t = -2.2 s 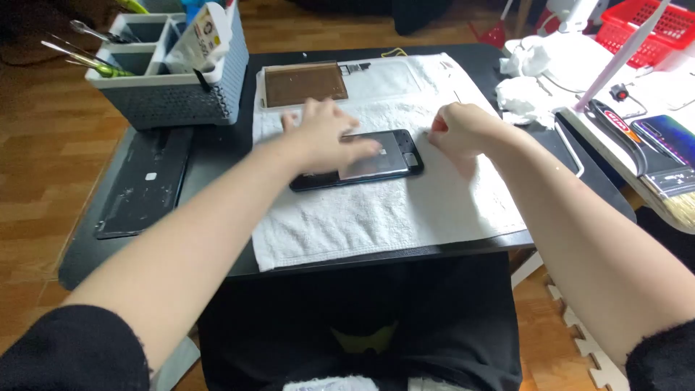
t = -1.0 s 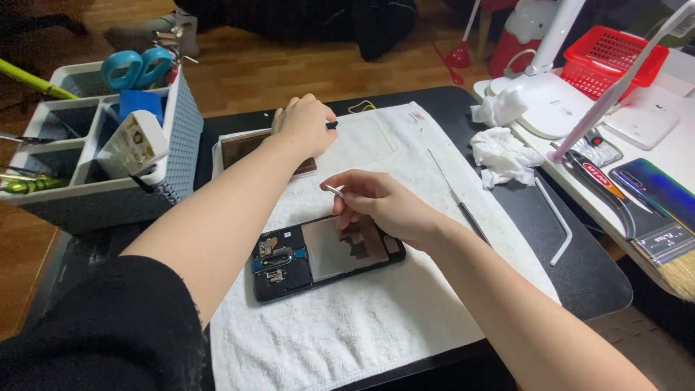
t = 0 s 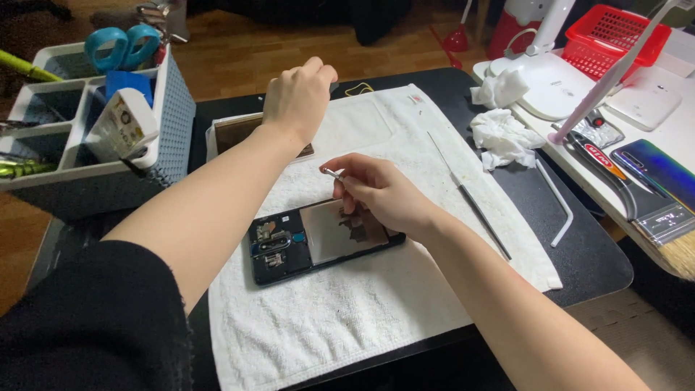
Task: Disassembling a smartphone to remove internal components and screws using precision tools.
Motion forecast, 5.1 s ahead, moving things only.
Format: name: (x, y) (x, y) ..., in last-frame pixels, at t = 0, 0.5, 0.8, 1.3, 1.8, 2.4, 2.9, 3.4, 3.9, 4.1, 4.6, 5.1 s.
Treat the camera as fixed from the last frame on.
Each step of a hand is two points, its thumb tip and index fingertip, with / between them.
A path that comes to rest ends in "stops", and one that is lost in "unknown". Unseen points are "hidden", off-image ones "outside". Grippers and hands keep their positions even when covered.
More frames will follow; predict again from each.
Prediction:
small silver screwdriver: (335, 175) hidden hidden hidden hidden hidden hidden hidden hidden hidden (338, 186) (331, 188)
small black cover piece: (333, 86) (267, 211) (252, 239) (271, 237) (268, 242) (274, 238) (267, 243) (271, 240) (267, 240) (270, 234) (274, 230) (271, 238)
left hand: (312, 86)/(329, 84) (260, 193)/(272, 184) (245, 220)/(254, 212) (264, 228)/(272, 222) (262, 233)/(273, 223) (270, 233)/(277, 225) (263, 235)/(271, 231) (267, 238)/(270, 232) (266, 237)/(273, 220) (270, 236)/(276, 210) (278, 234)/(268, 214) (269, 235)/(260, 225)
right hand: (348, 181)/(323, 175) (344, 171)/(326, 174) (334, 178)/(322, 179) (337, 178)/(326, 181) (337, 179)/(326, 182) (335, 181)/(324, 184) (334, 180)/(323, 183) (333, 181)/(324, 181) (333, 183)/(325, 186) (330, 187)/(322, 188) (317, 194)/(313, 187) (317, 196)/(312, 191)

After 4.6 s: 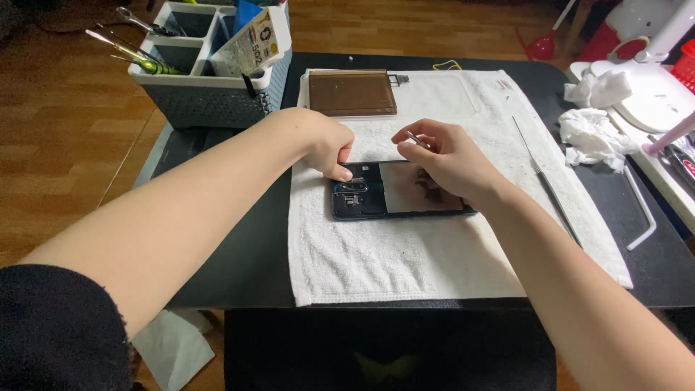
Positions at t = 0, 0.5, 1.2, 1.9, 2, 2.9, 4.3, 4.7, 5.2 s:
small silver screwdriver: (420, 142) (413, 143) (415, 148) (404, 90) (401, 88) (397, 81) (374, 85) (375, 91) (372, 104)
left hand: (348, 181)/(340, 162) (345, 175)/(337, 167) (343, 182)/(338, 166) (350, 184)/(334, 167) (347, 185)/(333, 168) (338, 185)/(336, 171) (343, 184)/(341, 168) (325, 176)/(322, 174) (345, 178)/(337, 162)
right hand: (400, 144)/(395, 140) (400, 146)/(393, 143) (397, 151)/(389, 145) (401, 100)/(392, 97) (396, 103)/(390, 100) (389, 95)/(383, 87) (377, 98)/(367, 86) (377, 94)/(380, 96) (373, 115)/(369, 118)

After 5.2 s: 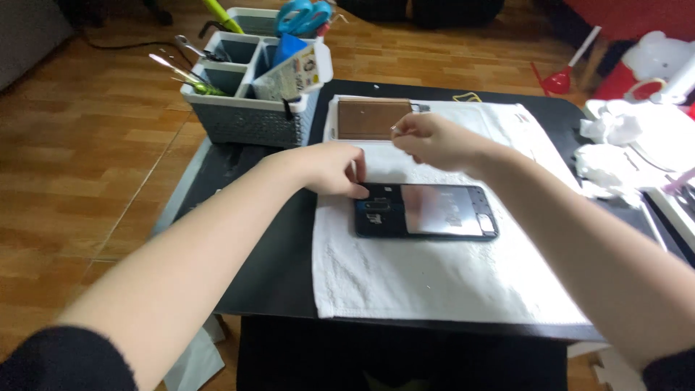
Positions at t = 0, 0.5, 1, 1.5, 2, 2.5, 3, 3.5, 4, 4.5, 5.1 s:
small silver screwdriver: (399, 129) (380, 160) (387, 164) (383, 170) (378, 178) (373, 176) (374, 169) (369, 168) (380, 164) (373, 169) (370, 171)
left hand: (369, 197)/(361, 182) (367, 179)/(374, 170) (359, 173)/(364, 170) (359, 185)/(361, 179) (360, 185)/(360, 178) (360, 181)/(356, 178) (358, 178)/(355, 181) (357, 177)/(346, 172) (337, 169)/(351, 169) (357, 189)/(353, 174) (358, 190)/(352, 181)
right hand: (399, 140)/(394, 142) (375, 175)/(363, 182) (383, 173)/(372, 177) (393, 159)/(379, 162) (386, 168)/(373, 170) (380, 162)/(369, 169) (374, 151)/(367, 169) (373, 148)/(363, 168) (361, 154)/(367, 168) (358, 169)/(362, 177) (356, 172)/(358, 178)

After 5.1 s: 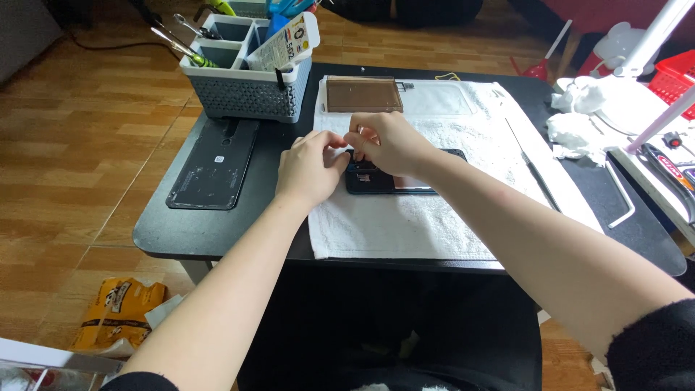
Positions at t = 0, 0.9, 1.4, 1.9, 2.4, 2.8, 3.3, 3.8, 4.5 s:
left hand: (349, 155)/(343, 148) (343, 160)/(342, 132) (341, 159)/(345, 139) (341, 161)/(344, 145) (342, 160)/(347, 142) (341, 159)/(347, 142) (339, 160)/(346, 140) (331, 165)/(346, 141) (341, 161)/(343, 128)
right hand: (347, 135)/(349, 142) (348, 142)/(351, 145) (336, 131)/(354, 154) (347, 131)/(358, 148) (338, 150)/(355, 150) (346, 146)/(355, 151) (349, 156)/(342, 154) (360, 154)/(358, 160) (342, 148)/(356, 151)

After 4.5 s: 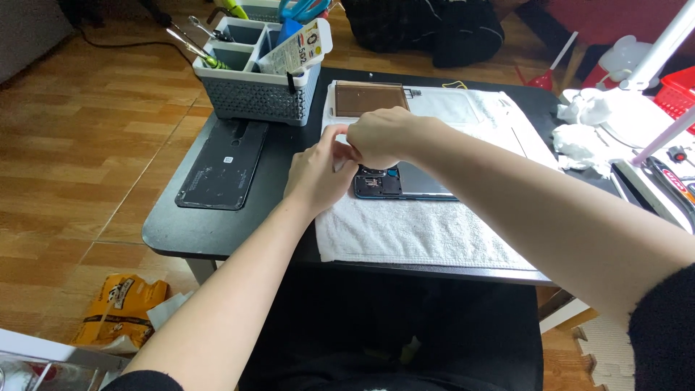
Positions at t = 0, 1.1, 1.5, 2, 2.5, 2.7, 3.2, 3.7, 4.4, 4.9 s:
left hand: (350, 165)/(352, 132) (350, 159)/(350, 134) (340, 158)/(354, 135) (339, 159)/(351, 133) (355, 165)/(350, 137) (356, 164)/(348, 139) (355, 169)/(349, 136) (353, 168)/(351, 142) (372, 159)/(353, 126) (346, 162)/(349, 122)
right hand: (351, 153)/(365, 156) (349, 152)/(347, 149) (368, 151)/(354, 151) (357, 149)/(345, 139) (359, 146)/(348, 135) (357, 149)/(347, 137) (373, 158)/(351, 133) (354, 152)/(345, 135) (347, 151)/(353, 135) (355, 145)/(370, 151)

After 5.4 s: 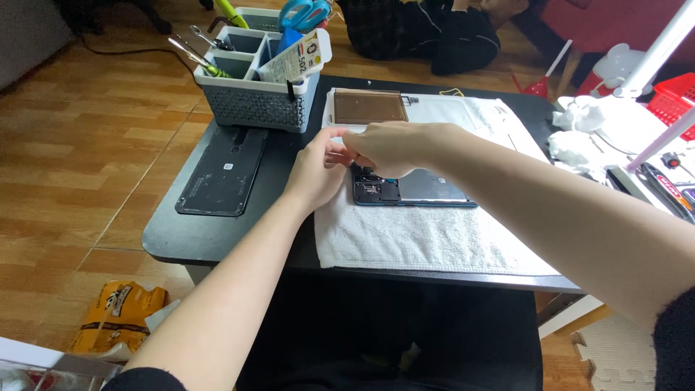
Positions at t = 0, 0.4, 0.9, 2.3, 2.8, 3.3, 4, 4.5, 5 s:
opened black smartphone: (416, 187) (416, 187) (416, 187) (416, 187) (416, 187) (416, 187) (421, 187) (446, 156) (397, 150)
small silver screwdriver: hidden hidden hidden hidden (355, 159) (376, 148) (393, 127) (405, 111) (394, 154)
left hand: (340, 167)/(349, 131) (339, 168)/(349, 133) (339, 168)/(349, 135) (339, 167)/(352, 138) (354, 175)/(358, 139) (353, 170)/(362, 147) (380, 195)/(384, 144) (365, 118)/(360, 109) (326, 125)/(351, 130)
right hand: (361, 160)/(363, 162) (354, 157)/(374, 167) (350, 158)/(371, 166) (349, 153)/(374, 171) (353, 159)/(368, 168) (373, 131)/(398, 163) (396, 191)/(410, 151) (419, 139)/(427, 124) (424, 155)/(412, 153)

